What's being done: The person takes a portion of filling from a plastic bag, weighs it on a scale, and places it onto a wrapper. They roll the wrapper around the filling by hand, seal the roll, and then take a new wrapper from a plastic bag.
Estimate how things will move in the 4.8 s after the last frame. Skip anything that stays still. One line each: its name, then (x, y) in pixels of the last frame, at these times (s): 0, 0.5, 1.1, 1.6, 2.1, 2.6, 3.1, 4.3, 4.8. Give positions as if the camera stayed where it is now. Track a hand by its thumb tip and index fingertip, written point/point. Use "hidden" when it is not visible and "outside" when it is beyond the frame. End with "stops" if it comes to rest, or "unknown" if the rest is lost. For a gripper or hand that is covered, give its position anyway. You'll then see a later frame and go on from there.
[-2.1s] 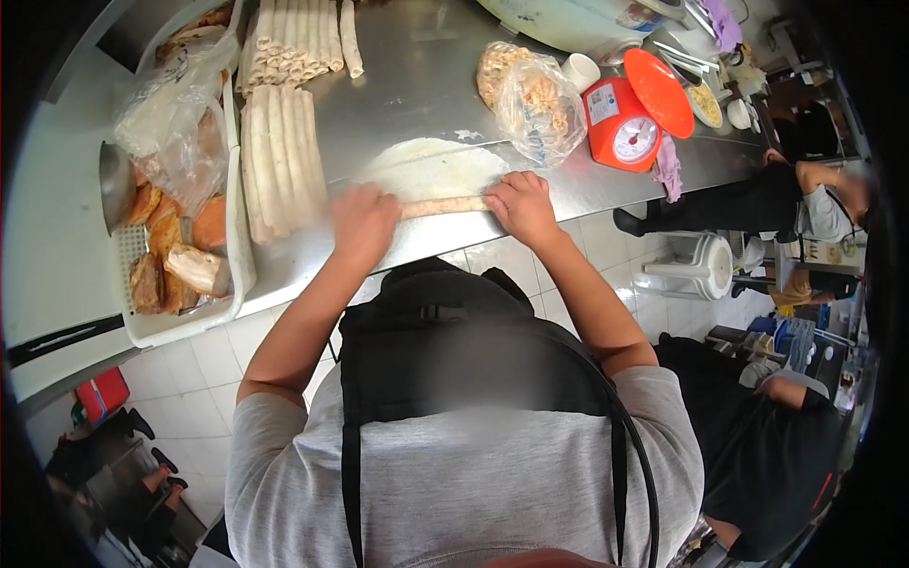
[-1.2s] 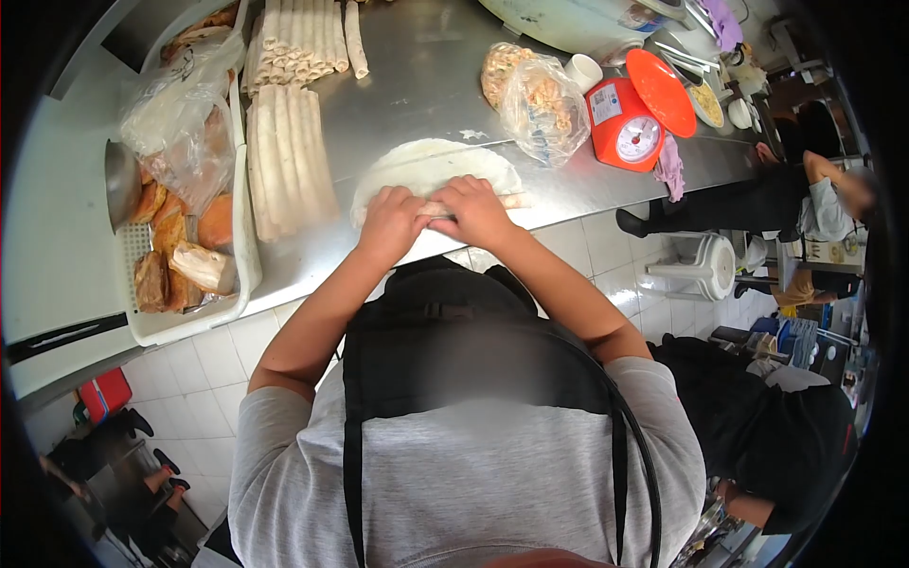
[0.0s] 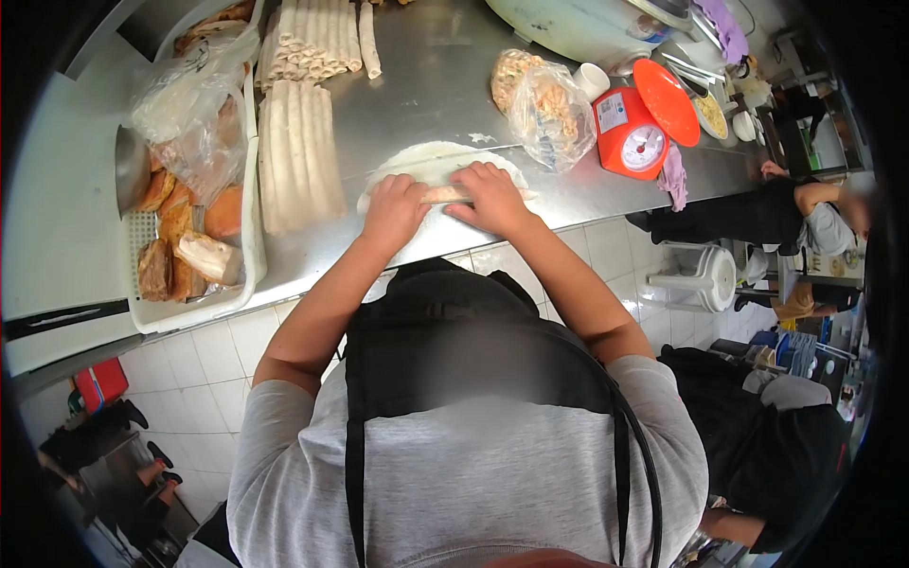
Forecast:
left hand: (425, 209)/(427, 190) (412, 207)/(409, 188) (417, 182)/(417, 172) (432, 194)/(430, 178) (401, 197)/(397, 178) (400, 198)/(394, 179) (403, 197)/(392, 179) (403, 198)/(391, 174) (399, 197)/(381, 176)
right hand: (455, 207)/(457, 187) (490, 202)/(492, 189) (456, 190)/(456, 175) (444, 190)/(441, 174) (506, 192)/(502, 172) (555, 69)/(579, 56) (508, 184)/(484, 157) (577, 58)/(594, 55) (502, 119)/(484, 93)

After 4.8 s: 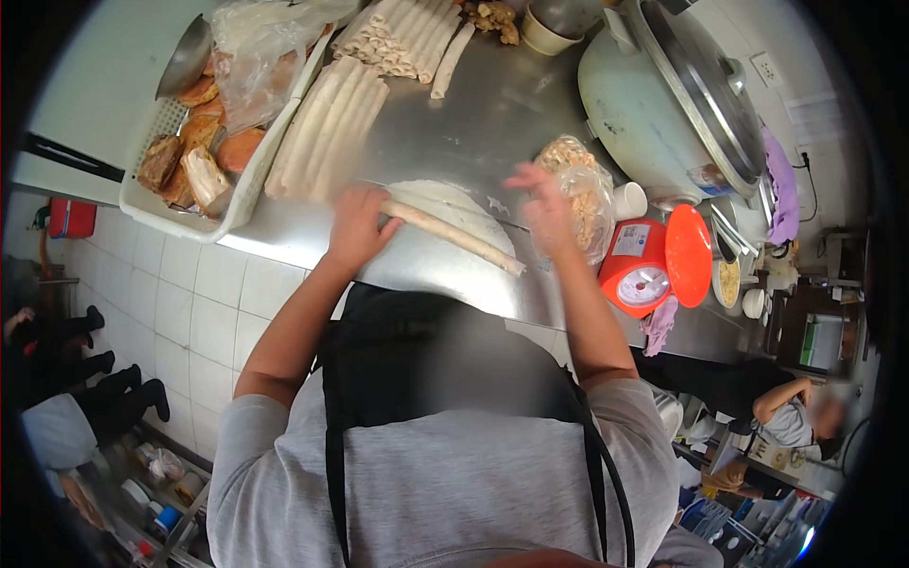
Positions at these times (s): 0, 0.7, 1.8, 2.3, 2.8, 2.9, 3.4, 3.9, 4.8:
filled spring roll: (443, 230) (421, 220) (425, 221) (452, 223) (447, 209) (448, 205) (452, 193) (452, 195) (437, 198)
left hand: (395, 222)/(388, 195) (393, 221)/(379, 193) (401, 221)/(408, 208) (402, 204)/(401, 196) (429, 211)/(430, 199) (430, 205)/(430, 195) (438, 197)/(446, 184) (437, 201)/(446, 186) (436, 140)/(437, 152)
right hand: (522, 201)/(520, 168) (423, 244)/(404, 183) (426, 234)/(431, 212) (503, 251)/(509, 245) (465, 220)/(470, 212) (463, 213)/(469, 206) (464, 198)/(466, 187) (459, 207)/(462, 191) (440, 231)/(441, 211)

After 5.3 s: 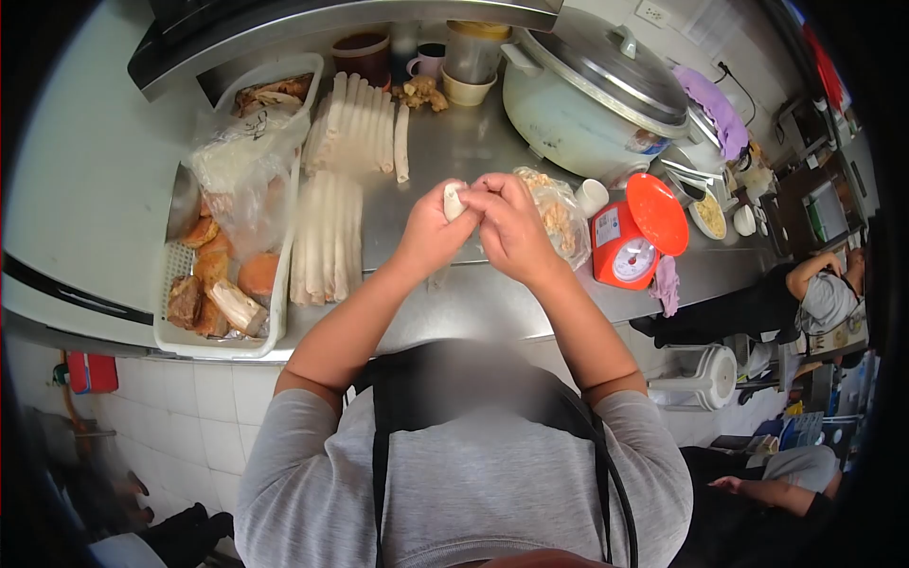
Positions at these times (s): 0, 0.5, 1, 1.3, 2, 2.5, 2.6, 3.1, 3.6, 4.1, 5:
filled spring roll: (452, 207) (467, 217) (466, 207) (460, 205) (423, 213) (496, 173) (498, 179) (462, 142) (442, 122) (445, 131) (454, 141)
left hand: (478, 206)/(475, 204) (481, 225)/(477, 214) (478, 209)/(473, 195) (476, 210)/(473, 199) (375, 138)/(390, 152) (380, 181)/(458, 199) (453, 192)/(483, 210) (464, 115)/(469, 137) (406, 93)/(438, 107) (393, 97)/(446, 123) (430, 119)/(470, 146)
right hand: (485, 218)/(464, 196) (490, 217)/(485, 206) (481, 201)/(486, 195) (495, 217)/(479, 205) (449, 265)/(451, 246) (556, 132)/(548, 115) (531, 134)/(519, 114) (565, 179)/(585, 180) (579, 164)/(597, 144) (526, 237)/(508, 150) (470, 160)/(470, 144)

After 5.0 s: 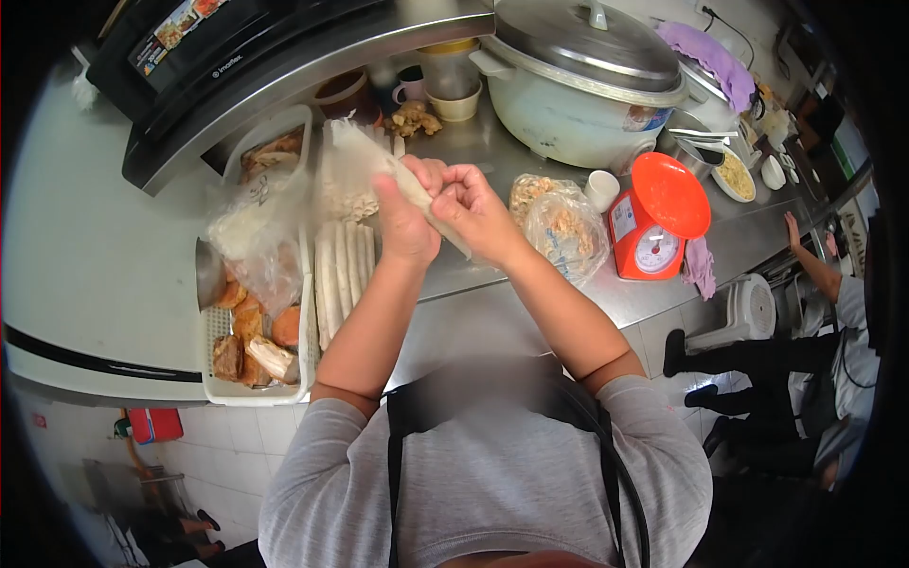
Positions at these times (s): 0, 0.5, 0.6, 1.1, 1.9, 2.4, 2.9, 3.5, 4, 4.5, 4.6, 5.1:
filled spring roll: (411, 187) (403, 193) (399, 189) (405, 191) (421, 199) (429, 201) (433, 208) (440, 223) (434, 223) (427, 221) (430, 226) (437, 245)
left hand: (363, 185)/(425, 189) (340, 174)/(405, 184) (336, 167)/(400, 177) (345, 153)/(400, 174) (361, 187)/(429, 198) (384, 216)/(448, 211) (410, 199)/(447, 195) (468, 226)/(467, 223) (449, 222)/(441, 207) (444, 221)/(437, 210) (446, 221)/(440, 211) (450, 227)/(425, 170)
right hand: (435, 199)/(438, 179) (443, 228)/(439, 216) (440, 240)/(439, 217) (450, 258)/(450, 228) (469, 232)/(451, 244) (451, 226)/(440, 235) (451, 219)/(444, 243) (472, 224)/(448, 216) (443, 225)/(445, 215) (458, 224)/(436, 219) (456, 221)/(431, 216) (436, 275)/(427, 267)

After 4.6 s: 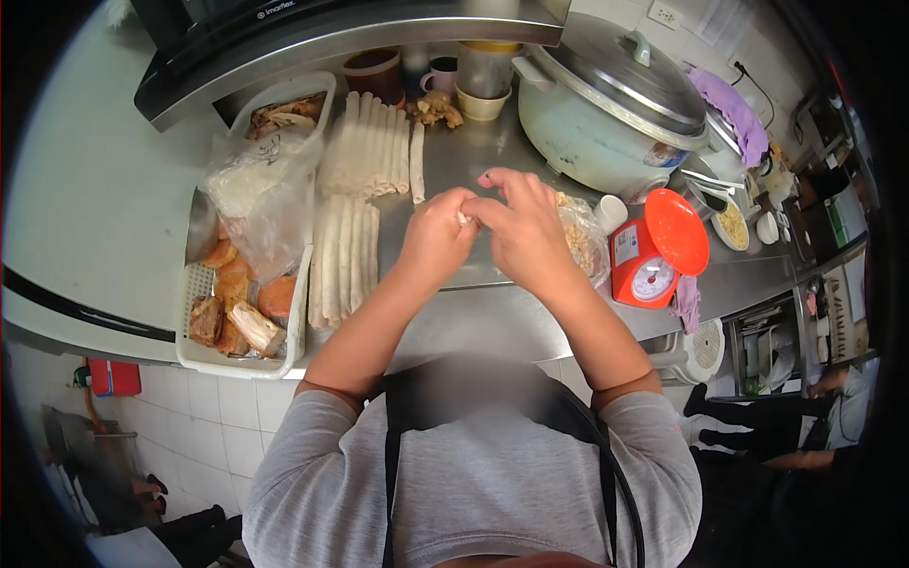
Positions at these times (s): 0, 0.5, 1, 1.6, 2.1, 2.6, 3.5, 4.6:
filled spring roll: (464, 217) (465, 237) (468, 242) (457, 213) (458, 228) (424, 237) hidden hidden
clear plastic wrapper bag: (260, 202) (260, 202) (260, 202) (260, 202) (260, 202) (260, 202) (254, 193) (250, 153)
stack of white wrappers: (249, 185) (249, 185) (249, 185) (249, 185) (249, 185) (249, 185) (253, 188) (279, 156)
left hand: (480, 216)/(474, 205) (491, 222)/(470, 161) (432, 217)/(453, 173) (477, 215)/(471, 208) (487, 225)/(480, 217) (372, 164)/(400, 165) (284, 235)/(286, 228) (206, 143)/(222, 150)
right hand: (494, 218)/(472, 208) (454, 268)/(445, 258) (469, 273)/(455, 259) (465, 231)/(473, 207) (453, 259)/(466, 217) (425, 268)/(419, 243) (448, 224)/(445, 220) (394, 222)/(408, 200)

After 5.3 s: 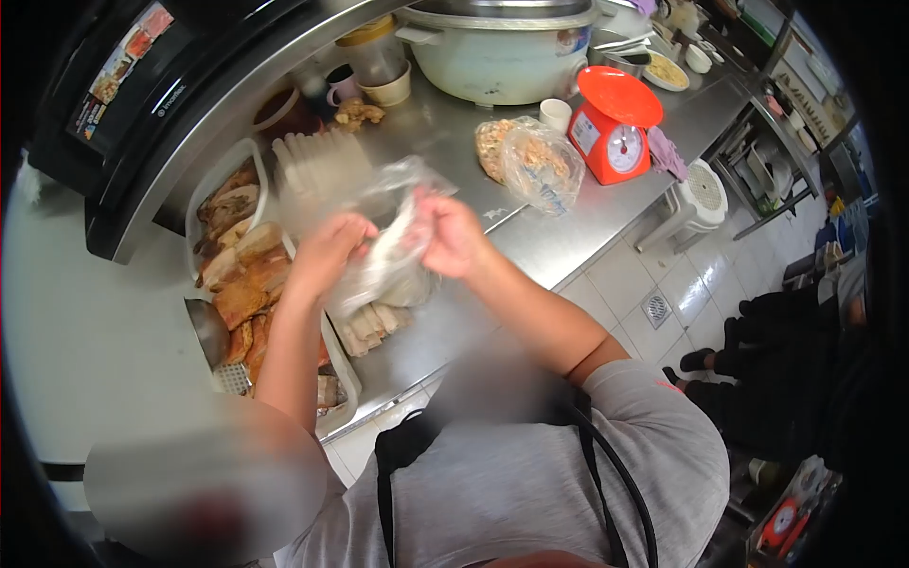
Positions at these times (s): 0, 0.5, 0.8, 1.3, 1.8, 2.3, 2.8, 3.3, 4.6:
clear plastic wrapper bag: (386, 241) (571, 252) (655, 273) (730, 330) (727, 328) (725, 364) (723, 344) (742, 368) (745, 566)
stack of white wrappers: (386, 263) (575, 283) (656, 292) (697, 317) (725, 335) (711, 384) (720, 347) (727, 388) (744, 532)
left hand: (360, 222)/(368, 223) (576, 247)/(573, 246) (635, 227)/(636, 235) (694, 294)/(698, 306) (693, 327)/(696, 333) (711, 363)/(716, 357) (715, 324)/(722, 334) (739, 361)/(738, 378) (760, 531)/(737, 543)
right hand: (418, 191)/(413, 198) (607, 183)/(597, 197) (686, 219)/(677, 228) (695, 276)/(691, 284) (738, 332)/(738, 333) (734, 350)/(728, 345) (712, 352)/(709, 349) (729, 381)/(720, 377) (745, 538)/(745, 542)

